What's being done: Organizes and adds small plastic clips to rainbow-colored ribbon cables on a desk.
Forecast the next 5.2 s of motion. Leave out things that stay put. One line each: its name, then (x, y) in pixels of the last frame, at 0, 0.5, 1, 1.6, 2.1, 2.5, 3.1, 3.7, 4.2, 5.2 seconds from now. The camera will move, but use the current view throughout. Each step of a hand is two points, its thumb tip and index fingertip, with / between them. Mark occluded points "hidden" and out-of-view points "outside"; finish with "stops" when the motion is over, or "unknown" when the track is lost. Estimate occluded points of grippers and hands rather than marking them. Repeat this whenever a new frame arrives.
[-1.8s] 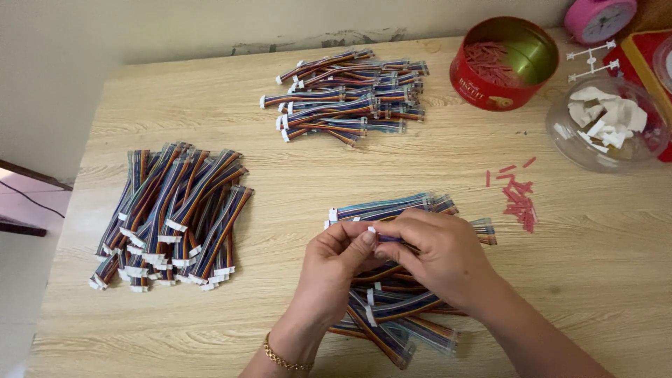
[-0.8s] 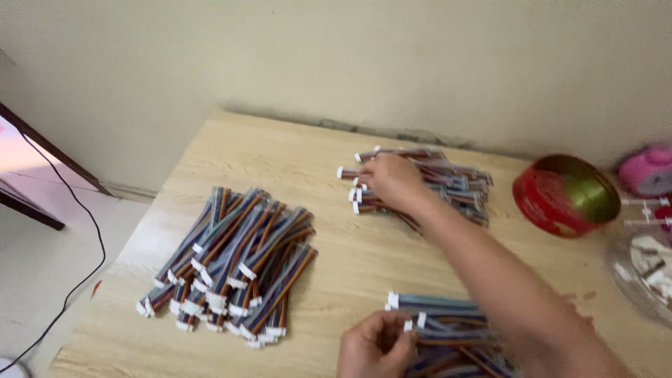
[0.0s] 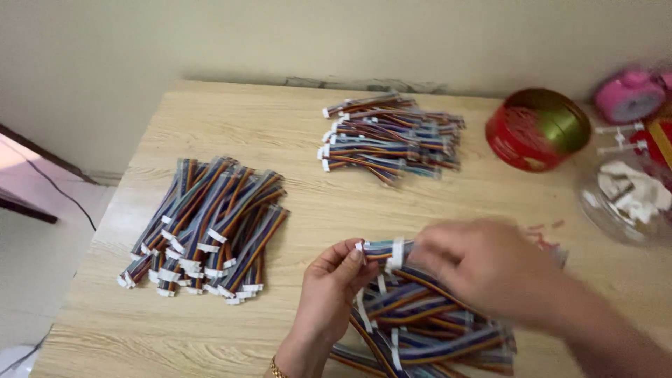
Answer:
rainbow ribbon cable with white connector: (418, 254) (441, 249) (440, 258) (441, 259) (435, 263) (433, 264) (433, 264) (433, 264) hidden hidden
rainbow ribbon cable with wide white connector: (446, 268) (483, 286) (469, 289) (486, 287) (470, 289) (569, 255) (546, 240) (538, 264) (498, 296) (485, 300)
rainbow ribbon cable with white connector: hidden hidden hidden hidden hidden (366, 158) (362, 149) (364, 171) (447, 233) (471, 268)
rainbow ribbon cable with white connector: hidden hidden hidden hidden hidden hidden (359, 163) (361, 187) (357, 196) (357, 196)
small pink plastic clip: hidden hidden hidden hidden hidden hidden hidden (488, 251) (447, 271) hidden
left hand: (356, 250)/(364, 246) (388, 267)/(391, 261) (379, 268)/(387, 263) (375, 253)/(385, 253) (379, 270)/(386, 264) (348, 245)/(337, 240) (328, 151)/(317, 144) (325, 172)/(318, 166) (386, 236)/(388, 218) (408, 262)/(403, 237)
right hand: (417, 263)/(426, 264) (413, 277)/(430, 279) (410, 278)/(424, 281) (422, 275)/(439, 278) (411, 276)/(423, 279) (511, 227)/(535, 233) (516, 232)/(530, 231) (504, 260)/(503, 231) (450, 295)/(446, 245) (426, 297)/(427, 254)

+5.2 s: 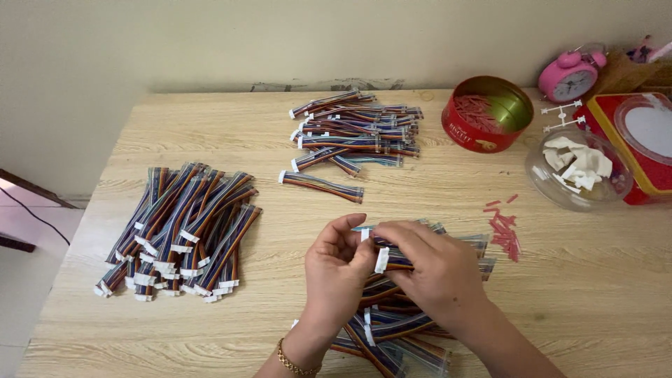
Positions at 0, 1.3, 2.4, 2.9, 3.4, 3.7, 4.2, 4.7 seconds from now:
rainbow ribbon cable with wide white connector: (436, 265) (455, 269) (453, 262) (455, 268) (474, 268) (471, 261) (457, 263) (456, 264)
rainbow ribbon cable with white connector: (425, 239) (440, 239) (437, 234) (443, 244) stops
small pink plastic clip: hidden hidden hidden (381, 242) (384, 243) (383, 246) (385, 247) (383, 256)
left hand: (371, 241)/(365, 218) (373, 247)/(378, 231) (373, 242)/(383, 237) (379, 246)/(383, 238) (382, 250)/(385, 240) (381, 252)/(385, 241) (381, 253)/(381, 240) (373, 251)/(383, 245)
right hand: (386, 269)/(382, 227) (409, 279)/(387, 239) (407, 276)/(383, 236) (405, 284)/(389, 222) (405, 257)/(423, 258) (404, 263)/(419, 254) (412, 277)/(390, 239) (411, 280)/(385, 243)

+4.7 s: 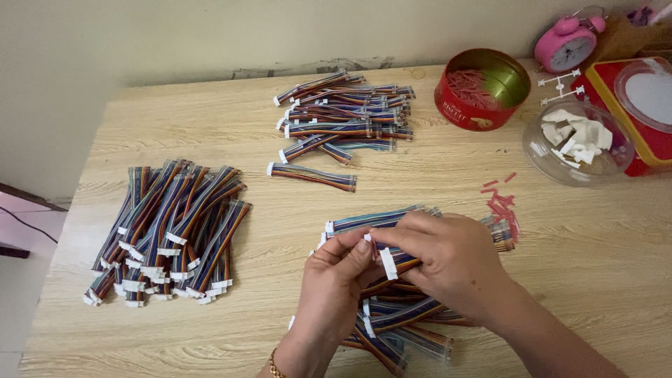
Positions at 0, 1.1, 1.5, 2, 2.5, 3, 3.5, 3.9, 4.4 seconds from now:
rainbow ribbon cable with wide white connector: (449, 251) (459, 255) (475, 253) (464, 259) (470, 262) (468, 262) (473, 261) (458, 261) (483, 242)
rainbow ribbon cable with white connector: (433, 232) (437, 241) (437, 235) (419, 238) (431, 242) (423, 239) (431, 242) (423, 234) (398, 240)
small pink plastic clip: (374, 246) (376, 244) (380, 246) (381, 255) (384, 261) hidden hidden hidden hidden
left hand: (364, 241)/(374, 234) (364, 241)/(373, 234) (369, 244)/(377, 234) (376, 256)/(381, 246) (376, 262)/(382, 252) (380, 265)/(385, 256) (362, 245)/(372, 237) (366, 248)/(374, 241) (334, 253)/(332, 233)
right hand: (404, 269)/(374, 233) (388, 293)/(389, 216) (398, 251)/(416, 248) (393, 258)/(419, 264) (399, 268)/(422, 268) (399, 269)/(425, 273) (405, 263)/(422, 261) (387, 264)/(409, 262) (435, 256)/(438, 251)

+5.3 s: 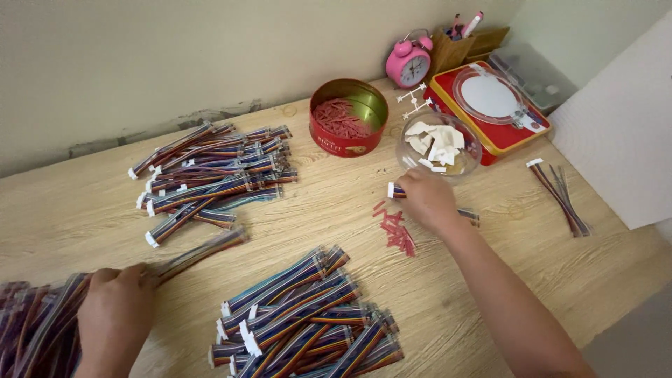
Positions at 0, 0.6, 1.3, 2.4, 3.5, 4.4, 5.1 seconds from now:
rainbow ribbon cable with wide white connector: (434, 205) (384, 272) (333, 329) (319, 334) (336, 336) (330, 340) (337, 337)
rainbow ribbon cable with white connector: (200, 255) (233, 286) (270, 310) (291, 321) (305, 314) (297, 324) (307, 315)
small pink plastic clip: hidden (336, 262) (281, 330) hidden (263, 345) hidden (262, 336)
left hand: (150, 278)/(143, 273) (174, 323)/(177, 310) (214, 326)/(223, 303) (253, 329)/(243, 303) (254, 340)/(251, 310) (251, 331)/(245, 303) (248, 334)/(244, 305)
right hand: (403, 201)/(402, 191) (341, 260)/(342, 253) (294, 353)/(278, 327) (274, 360)/(256, 313) (297, 363)/(256, 331) (292, 370)/(251, 325) (294, 363)/(257, 319)

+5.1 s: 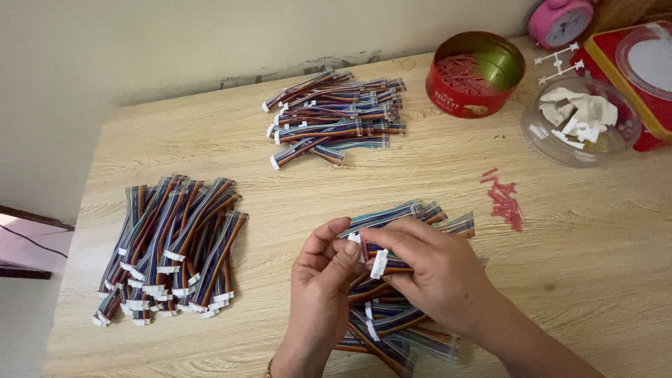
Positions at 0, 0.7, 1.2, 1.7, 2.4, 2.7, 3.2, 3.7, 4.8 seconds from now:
rainbow ribbon cable with wide white connector: (433, 267) (440, 263) (437, 266) (439, 265) (447, 261) (458, 262) (445, 259) (440, 262) (438, 261)
rainbow ribbon cable with white connector: (415, 233) (420, 231) (423, 231) (421, 230) (420, 234) (418, 241) stops
left hand: (351, 246)/(348, 223) (360, 249)/(359, 228) (365, 251)/(354, 221) (362, 251)/(347, 219) (357, 244)/(342, 216) (367, 256)/(353, 227) (362, 254)/(350, 227) stops
right hand: (387, 280)/(364, 232) (393, 279)/(365, 237) (387, 280)/(370, 238) (394, 276)/(367, 239) (389, 260)/(398, 237) (386, 260)/(408, 253) (388, 283)/(371, 239) (397, 280)/(365, 244) (392, 272)/(367, 243)

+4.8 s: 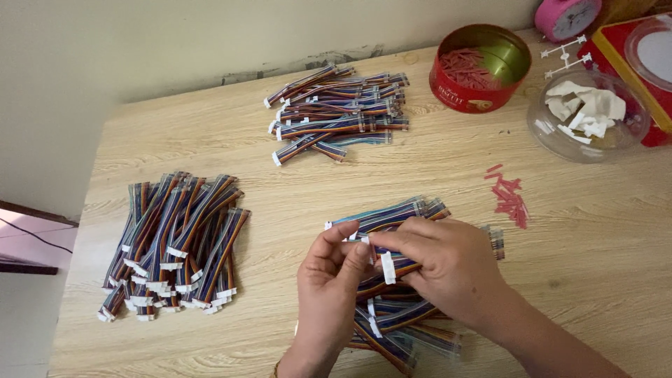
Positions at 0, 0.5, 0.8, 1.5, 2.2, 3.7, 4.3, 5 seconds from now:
rainbow ribbon cable with wide white connector: (445, 256) (450, 257) (458, 260) (470, 264) (464, 269) (456, 267) (455, 263) (465, 262)
left hand: (363, 248)/(358, 226) (372, 251)/(373, 229) (369, 246)/(370, 230) (370, 255)/(368, 235) (371, 254)/(373, 238) (368, 255)/(374, 244) (365, 246)/(375, 238) (371, 248)/(380, 242)
right hand: (398, 267)/(373, 238) (400, 270)/(378, 234) (389, 286)/(403, 226) (401, 259)/(414, 246) (388, 261)/(409, 252) (392, 264)/(411, 258) (391, 258)/(411, 255) (397, 258)/(411, 254)

